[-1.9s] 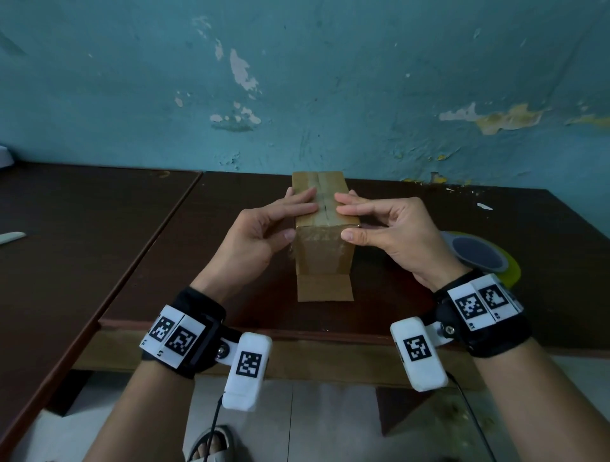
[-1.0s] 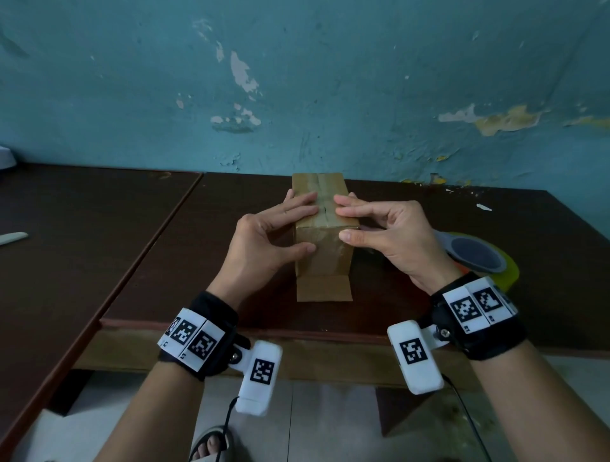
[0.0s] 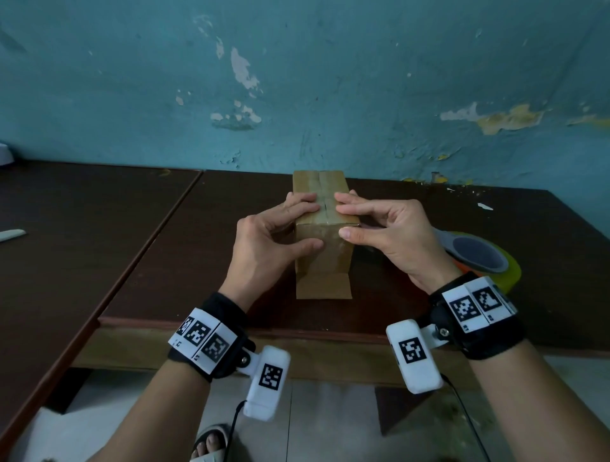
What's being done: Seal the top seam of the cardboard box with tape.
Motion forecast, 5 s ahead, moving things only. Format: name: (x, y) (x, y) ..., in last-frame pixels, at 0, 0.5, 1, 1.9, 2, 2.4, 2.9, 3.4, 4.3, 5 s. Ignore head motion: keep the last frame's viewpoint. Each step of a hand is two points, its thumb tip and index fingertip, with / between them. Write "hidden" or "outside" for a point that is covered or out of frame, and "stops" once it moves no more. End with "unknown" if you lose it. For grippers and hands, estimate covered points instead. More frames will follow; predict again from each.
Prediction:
brown cardboard box: (323, 232) (323, 232) (324, 232) (324, 231) (325, 232) (325, 232) (325, 232) (325, 231) (329, 226) (334, 223)
left hand: (319, 246)/(312, 206) (322, 246)/(311, 207) (316, 248)/(311, 203) (318, 250)/(312, 203) (320, 251)/(312, 203) (322, 253)/(314, 204) (321, 252)/(312, 203) (323, 252)/(314, 203) (350, 263)/(316, 197) (298, 238)/(301, 185)
right hand: (345, 237)/(342, 208) (345, 236)/(341, 208) (376, 223)/(344, 209) (354, 246)/(343, 207) (351, 248)/(342, 208) (345, 248)/(341, 209) (344, 250)/(341, 211) (343, 237)/(342, 208) (352, 227)/(370, 180) (378, 186)/(377, 175)

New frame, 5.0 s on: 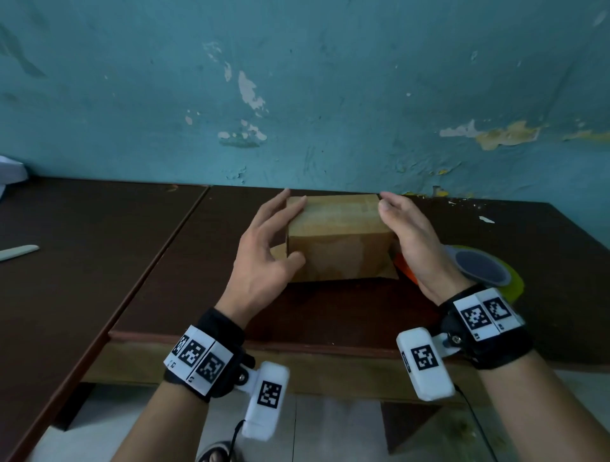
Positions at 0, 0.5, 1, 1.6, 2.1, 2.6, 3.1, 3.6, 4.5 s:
brown cardboard box: (338, 238) (330, 237) (326, 249) (327, 243) stops
orange tape dispenser with tape roll: (471, 271) (471, 271) (471, 271) (458, 272) (454, 272) (451, 274) (450, 270) (448, 217) (380, 241)
left hand: (303, 254)/(306, 202) (295, 234)/(277, 199) (345, 248)/(313, 189) (316, 221)/(303, 192) (269, 212)/(286, 197) (262, 208)/(283, 202) (255, 206)/(276, 202) (211, 194)/(234, 195) (292, 180)/(304, 215)
right hand: (380, 203)/(379, 191) (380, 210)/(375, 208) (355, 229)/(356, 228) (425, 242)/(446, 240) (444, 303)/(457, 270) (449, 308)/(452, 271) (438, 296)/(458, 285) (451, 200)/(462, 214) (394, 207)/(412, 236)

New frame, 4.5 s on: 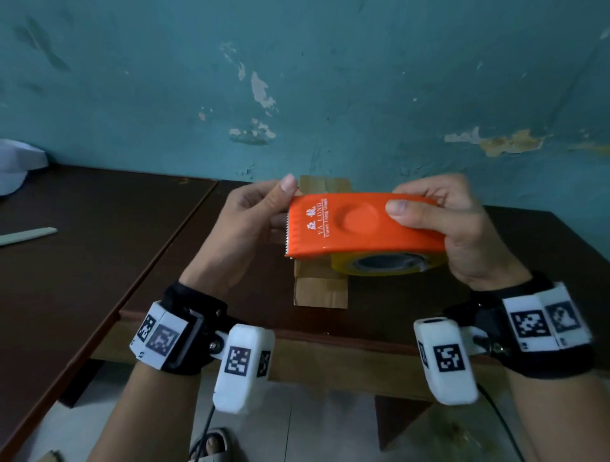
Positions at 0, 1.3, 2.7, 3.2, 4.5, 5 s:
orange tape dispenser with tape roll: (370, 231) (376, 231) (406, 240) (430, 237) (448, 241) (444, 243)
strip of clear tape: hidden hidden (279, 240) (288, 240) (305, 238) (301, 240)
left hand: (295, 176)/(306, 209) (290, 225)/(290, 230) (256, 228)/(236, 231) (242, 227)/(224, 230) (259, 221)/(243, 225) (252, 225)/(236, 226)
right hand: (389, 204)/(404, 232) (385, 209)/(399, 234) (414, 222)/(431, 243) (436, 219)/(448, 238) (449, 221)/(460, 244) (447, 227)/(454, 243)

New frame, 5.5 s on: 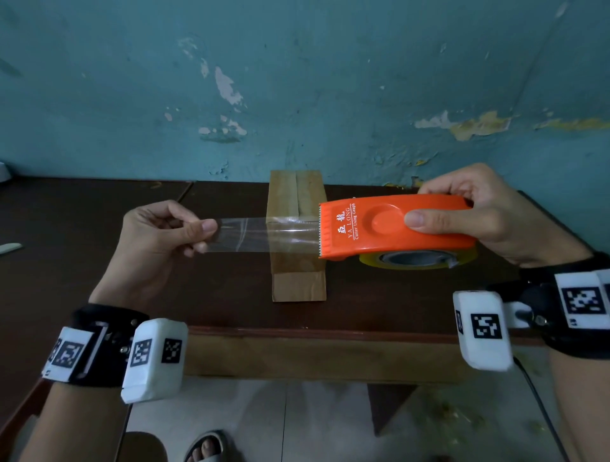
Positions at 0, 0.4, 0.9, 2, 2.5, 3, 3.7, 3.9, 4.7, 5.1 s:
orange tape dispenser with tape roll: (397, 231) (430, 228) (440, 231) (446, 243) (407, 247) (401, 260) (380, 260) stops
strip of clear tape: (263, 235) (280, 236) (314, 234) (331, 261) (317, 273) (304, 254) (310, 240) (309, 238) (284, 216) (293, 212)
left hand: (215, 221)/(199, 225) (219, 221)/(199, 227) (277, 212)/(254, 214) (303, 230)/(274, 230) (310, 233)/(290, 232) (296, 223)/(277, 227) (302, 216)/(281, 222) (303, 212)/(280, 219) (236, 198)/(215, 204) (239, 194)/(220, 202)
right hand: (404, 217)/(420, 230) (433, 216)/(454, 227) (408, 216)/(455, 232) (415, 212)/(461, 225) (381, 233)/(421, 241) (368, 261)/(408, 251) (315, 206)/(311, 217) (321, 194)/(304, 217) (340, 227)/(345, 235) (346, 203)/(349, 224)

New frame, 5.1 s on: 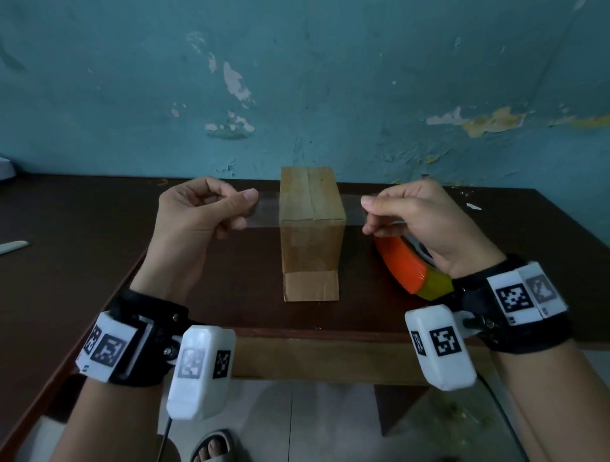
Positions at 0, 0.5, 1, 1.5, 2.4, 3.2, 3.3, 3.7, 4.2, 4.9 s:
strip of clear tape: (309, 210) (308, 212) (311, 216) (308, 226) (307, 233) (310, 233) stops
left hand: (254, 192)/(234, 200) (257, 197)/(243, 203) (259, 203)/(232, 197) (258, 215)/(228, 207) (274, 233)/(260, 233) (278, 236)/(272, 244) (279, 235)/(274, 241) (279, 233)/(280, 182) (275, 230)/(294, 200) (277, 229)/(293, 200)
right hand: (363, 201)/(366, 222) (363, 201)/(368, 225) (366, 200)/(371, 225) (359, 211)/(365, 235) (339, 225)/(342, 253) (342, 241)/(335, 252) (342, 239)/(333, 246) (347, 242)/(336, 249) (345, 243)/(336, 258) (336, 249)/(338, 236)

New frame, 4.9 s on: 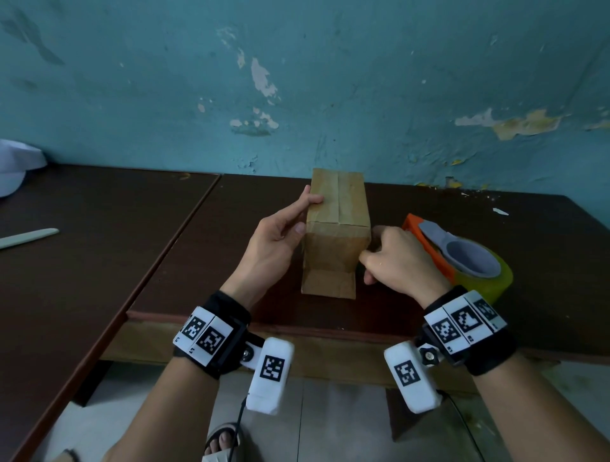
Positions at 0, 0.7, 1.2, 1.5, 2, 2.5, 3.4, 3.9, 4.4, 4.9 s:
left hand: (302, 227)/(320, 198) (317, 213)/(325, 197) (323, 213)/(325, 202) (336, 226)/(326, 200) (333, 237)/(322, 202) (319, 233)/(324, 203) (310, 240)/(320, 206) (314, 245)/(320, 209) (325, 253)/(321, 209) (331, 247)/(323, 207)
right hand: (360, 249)/(361, 236) (374, 197)/(365, 181) (356, 218)/(347, 207) (355, 223)/(349, 207) (349, 243)/(347, 207) (351, 243)/(348, 207) (350, 242)/(347, 208) (349, 241)/(347, 208) (348, 242)/(346, 208) (372, 235)/(346, 211)

